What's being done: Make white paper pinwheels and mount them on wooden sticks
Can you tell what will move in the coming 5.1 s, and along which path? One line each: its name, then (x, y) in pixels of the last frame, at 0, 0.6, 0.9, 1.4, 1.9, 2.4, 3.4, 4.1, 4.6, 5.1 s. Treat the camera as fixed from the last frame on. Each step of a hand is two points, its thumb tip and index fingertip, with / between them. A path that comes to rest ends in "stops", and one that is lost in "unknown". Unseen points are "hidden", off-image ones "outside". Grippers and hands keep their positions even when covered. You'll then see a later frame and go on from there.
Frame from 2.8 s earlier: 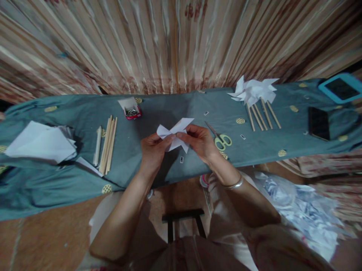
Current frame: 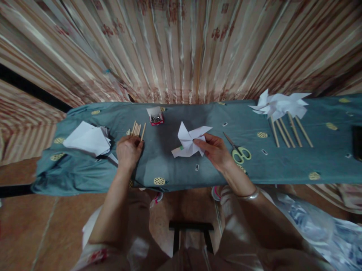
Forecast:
white paper pinwheel: (192, 141) (197, 140) (201, 152) (207, 189) (202, 181) (200, 179) (200, 178) (198, 170) stops
wooden stick: (140, 145) (147, 140) (170, 158) (196, 190) (198, 189) (198, 190) (198, 191) (197, 201) (199, 208) (199, 209)
left hand: (142, 141)/(141, 141) (147, 143)/(147, 144) (171, 157)/(165, 155) (199, 194)/(194, 210) (198, 189)/(197, 192) (197, 191)/(200, 196) (197, 191)/(200, 194) (202, 194)/(200, 192) (204, 198)/(200, 193) (204, 199)/(201, 194)
right hand: (194, 141)/(193, 139) (199, 141)/(198, 138) (204, 152)/(201, 147) (209, 189)/(206, 190) (207, 179)/(204, 181) (207, 179)/(203, 179) (204, 176)/(201, 177) (199, 171)/(203, 172) (200, 172)/(205, 170) (199, 174)/(202, 170)

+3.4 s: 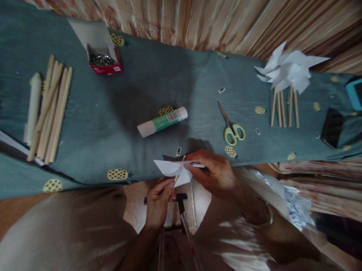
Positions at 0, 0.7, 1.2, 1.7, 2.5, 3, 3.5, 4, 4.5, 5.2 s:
white paper pinwheel: (180, 169) (178, 156) (177, 158) (176, 156) (176, 155) (177, 155) (178, 156) (196, 108) (221, 60) (212, 54)
wooden stick: (176, 180) (174, 195) (176, 202) (176, 203) (177, 201) (178, 203) (178, 210) (179, 178) (191, 129) (186, 122)
left hand: (175, 181)/(178, 182) (181, 190)/(178, 182) (185, 196)/(179, 184) (185, 199)/(179, 186) (184, 197)/(179, 184) (186, 199)/(180, 185) (188, 214)/(181, 195) (199, 183)/(183, 162) (201, 131)/(192, 122) (196, 124)/(185, 117)
right hand: (187, 165)/(182, 167) (179, 158)/(184, 158) (180, 159)/(188, 157) (179, 161)/(184, 156) (179, 160)/(183, 156) (179, 162)/(183, 156) (177, 161)/(185, 157) (232, 61)/(206, 93) (287, 39)/(249, 60) (244, 63)/(229, 82)

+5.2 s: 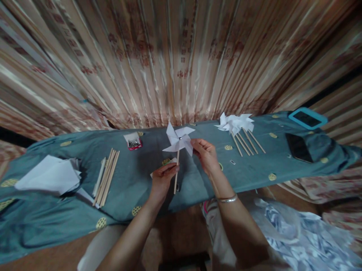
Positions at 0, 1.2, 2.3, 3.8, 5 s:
right hand: (190, 143)/(192, 146) (186, 146)/(186, 150) (180, 151)/(181, 153) (188, 145)/(190, 146) (188, 142)/(188, 145)

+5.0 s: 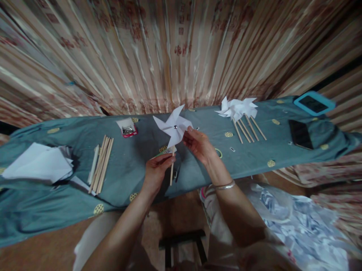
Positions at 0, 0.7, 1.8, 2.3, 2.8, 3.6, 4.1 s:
white paper pinwheel: (175, 126) (185, 132) (177, 128) (176, 127) (180, 129) stops
right hand: (186, 127)/(186, 131) (192, 125)/(193, 129) (185, 130)/(186, 131) (180, 133)/(182, 137) (190, 124)/(187, 130) (188, 128)/(188, 132) (185, 129)/(185, 132)

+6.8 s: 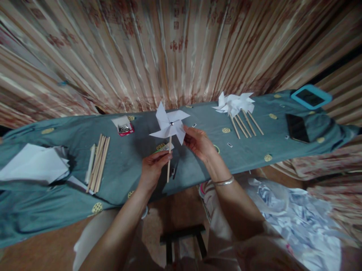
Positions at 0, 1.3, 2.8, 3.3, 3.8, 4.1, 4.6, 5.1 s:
white paper pinwheel: (171, 123) (170, 123) (171, 123) (174, 125) (185, 131) (183, 130) (180, 128) (179, 127)
wooden stick: (170, 154) (169, 154) (169, 154) (170, 156) (177, 160) (176, 159) (175, 157) (174, 156)
left hand: (174, 155)/(171, 153) (173, 155)/(170, 152) (173, 154)/(170, 152) (175, 156)/(171, 154) (183, 160)/(178, 158) (181, 159)/(176, 157) (179, 158)/(175, 155) (179, 157)/(175, 154)
right hand: (182, 127)/(183, 131) (178, 130)/(180, 134) (176, 130)/(178, 134) (199, 116)/(200, 129) (188, 125)/(190, 128) (186, 125)/(189, 129) (184, 126)/(187, 130) (182, 128)/(185, 130)

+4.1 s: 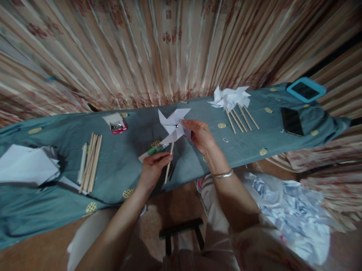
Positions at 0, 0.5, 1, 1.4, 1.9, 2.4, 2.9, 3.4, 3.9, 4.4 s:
white paper pinwheel: (176, 126) (174, 124) (173, 123) (172, 123) (170, 122) (176, 127) (176, 128) (175, 127) (172, 125) (170, 124)
right hand: (179, 121)/(183, 125) (178, 122)/(181, 126) (175, 124)/(179, 126) (175, 125)/(179, 128) (174, 124)/(175, 128) (185, 113)/(184, 118) (181, 120)/(183, 122) (180, 121)/(182, 124) (177, 123)/(182, 126) (176, 125)/(179, 127)

